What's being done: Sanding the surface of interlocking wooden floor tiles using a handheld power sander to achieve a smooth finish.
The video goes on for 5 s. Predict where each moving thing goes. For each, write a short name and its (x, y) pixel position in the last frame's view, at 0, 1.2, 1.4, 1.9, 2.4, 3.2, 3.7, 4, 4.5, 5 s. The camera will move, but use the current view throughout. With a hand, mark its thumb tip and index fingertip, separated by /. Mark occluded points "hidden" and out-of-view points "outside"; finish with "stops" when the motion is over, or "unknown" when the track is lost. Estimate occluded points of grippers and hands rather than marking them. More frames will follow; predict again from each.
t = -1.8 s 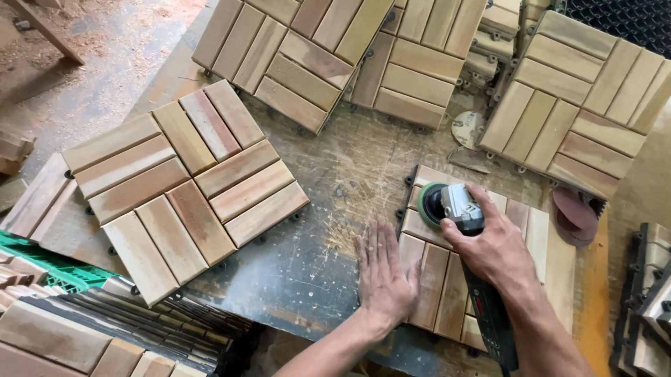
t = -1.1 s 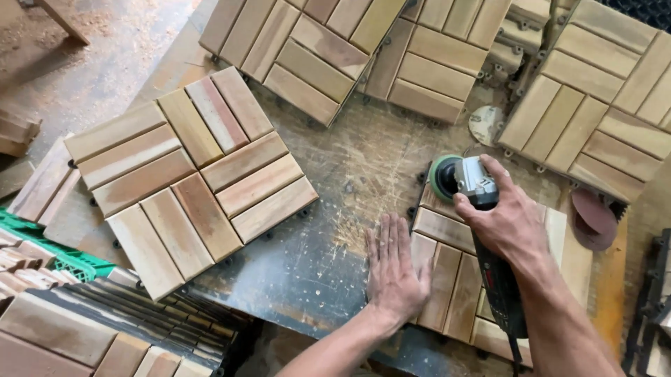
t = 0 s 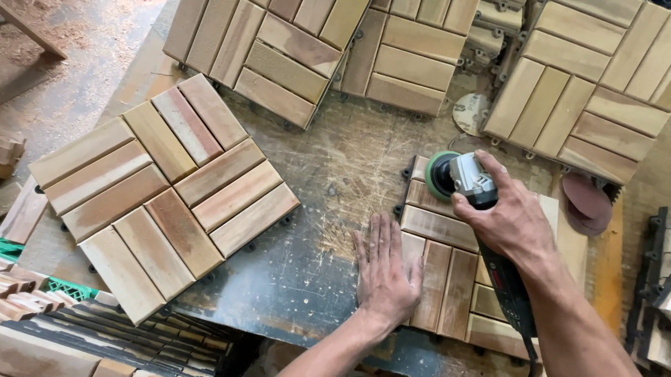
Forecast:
handheld power sander with green pad: (490, 228) (472, 228) (472, 234) (470, 231) (506, 244) (513, 248) (503, 238) (542, 258) (515, 264) (500, 257)
left hand: (420, 258)/(392, 219) (421, 258)/(394, 219) (421, 258)/(394, 218) (433, 247)/(400, 206) (450, 251)/(419, 191) (441, 314)/(448, 254) (443, 293)/(433, 230) (454, 246)/(438, 183) (452, 242)/(416, 178) (447, 251)/(413, 182)
right hand: (456, 199)/(478, 153) (438, 198)/(460, 151) (436, 206)/(454, 157) (435, 205)/(457, 159) (475, 206)/(502, 165) (484, 208)/(513, 169) (473, 202)/(498, 161) (515, 216)/(547, 181) (488, 223)/(521, 185) (472, 217)/(501, 178)

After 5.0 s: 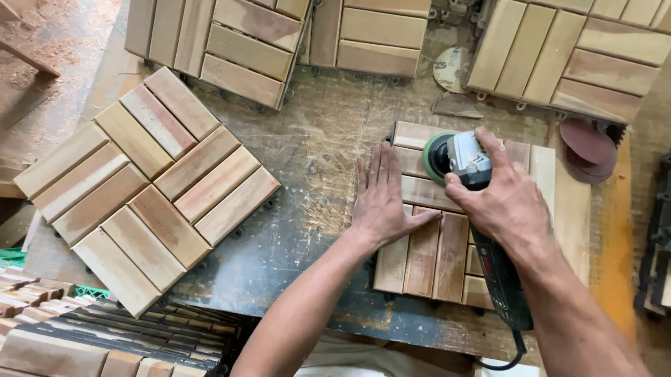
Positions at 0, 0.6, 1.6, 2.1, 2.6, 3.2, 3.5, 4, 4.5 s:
handheld power sander with green pad: (483, 215) (507, 228) (449, 183) (478, 186) (525, 194) (567, 209) (585, 218) (581, 235) (531, 219)
right hand: (449, 176)/(479, 131) (473, 188)/(508, 145) (418, 143)/(448, 101) (449, 146)/(481, 104) (502, 147)/(538, 112) (551, 147)/(589, 129) (573, 157)/(609, 140) (567, 175)/(606, 156) (508, 166)/(546, 138)

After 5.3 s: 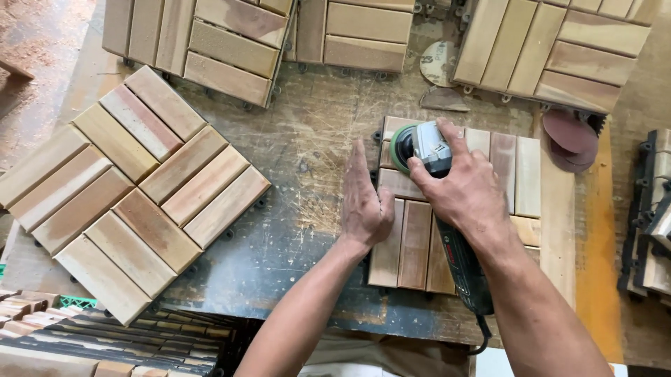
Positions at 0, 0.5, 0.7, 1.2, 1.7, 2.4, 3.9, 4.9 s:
handheld power sander with green pad: (446, 205) (438, 217) (453, 213) (512, 212) (560, 225) (571, 269) (431, 249) (544, 251)
left hand: (383, 191)/(360, 142) (384, 189)/(355, 143) (384, 187)/(359, 142) (419, 193)/(403, 147) (449, 191)/(425, 133) (448, 192)/(425, 136) (355, 157)/(355, 133) (412, 182)/(402, 155)
right hand: (412, 164)/(439, 122) (402, 171)/(427, 131) (417, 170)/(446, 130) (485, 162)/(517, 128) (540, 169)/(577, 143) (552, 213)/(591, 186) (391, 207)/(419, 162) (523, 204)/(555, 165)

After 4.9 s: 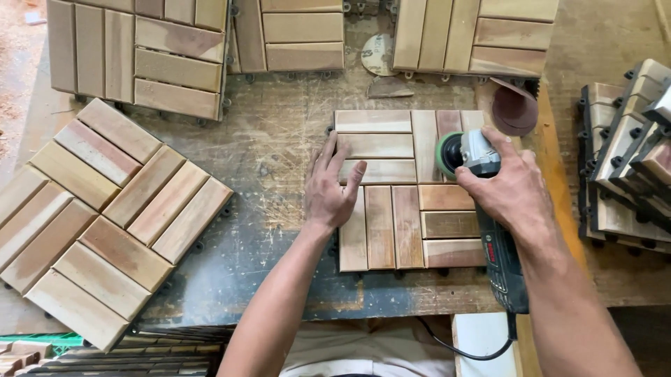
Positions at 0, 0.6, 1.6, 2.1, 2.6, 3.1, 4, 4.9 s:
handheld power sander with green pad: (490, 209) (528, 232) (460, 247) (441, 247) (406, 247) (392, 254) (413, 289) (400, 292)
left hand: (360, 166)/(352, 144) (362, 164)/(352, 144) (361, 166)/(353, 145) (359, 168)/(353, 144) (313, 152)/(331, 131) (311, 153)/(330, 131) (321, 160)/(337, 137) (318, 161)/(337, 136)
right hand: (462, 169)/(486, 129) (502, 187)/(528, 150) (426, 200)/(446, 165) (403, 205)/(421, 167) (362, 215)/(375, 168) (348, 228)/(356, 174) (376, 278)/(380, 220) (360, 280)/(360, 224)

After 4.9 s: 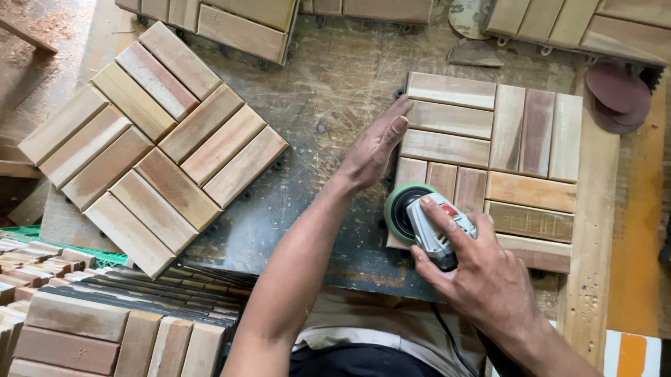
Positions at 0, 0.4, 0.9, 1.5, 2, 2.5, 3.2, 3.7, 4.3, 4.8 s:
handheld power sander with green pad: (459, 281) (466, 242) (468, 204) (495, 231) (492, 219) (491, 232) (508, 275) (494, 305) (521, 306) (538, 275)
left hand: (398, 124)/(412, 99) (396, 122)/(406, 94) (400, 124)/(404, 94) (412, 131)/(412, 101) (413, 132)/(414, 104) (416, 135)/(415, 105) (423, 142)/(420, 111) (426, 144)/(423, 113) (430, 147)/(424, 114) (433, 149)/(425, 114)
right hand: (414, 260)/(425, 201) (418, 212)/(433, 151) (424, 163)/(449, 113) (450, 191)/(472, 138) (447, 176)/(471, 124) (447, 191)/(469, 137) (465, 242)/(484, 180) (448, 284)/(463, 221) (482, 293)/(504, 231) (501, 242)/(525, 185)

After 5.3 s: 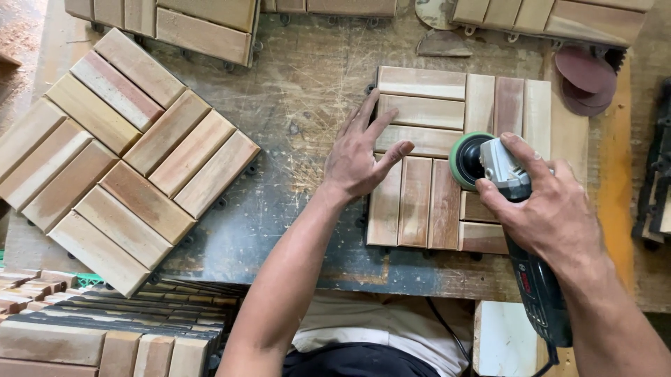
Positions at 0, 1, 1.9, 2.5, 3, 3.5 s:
handheld power sander with green pad: (519, 228) (505, 211) (566, 251) (521, 277) (583, 293) (535, 307)
right hand: (482, 185)/(505, 133) (469, 162)/(499, 116) (558, 186)/(602, 164) (494, 221)/(525, 183) (565, 237)/(616, 205) (506, 265)/(546, 222)

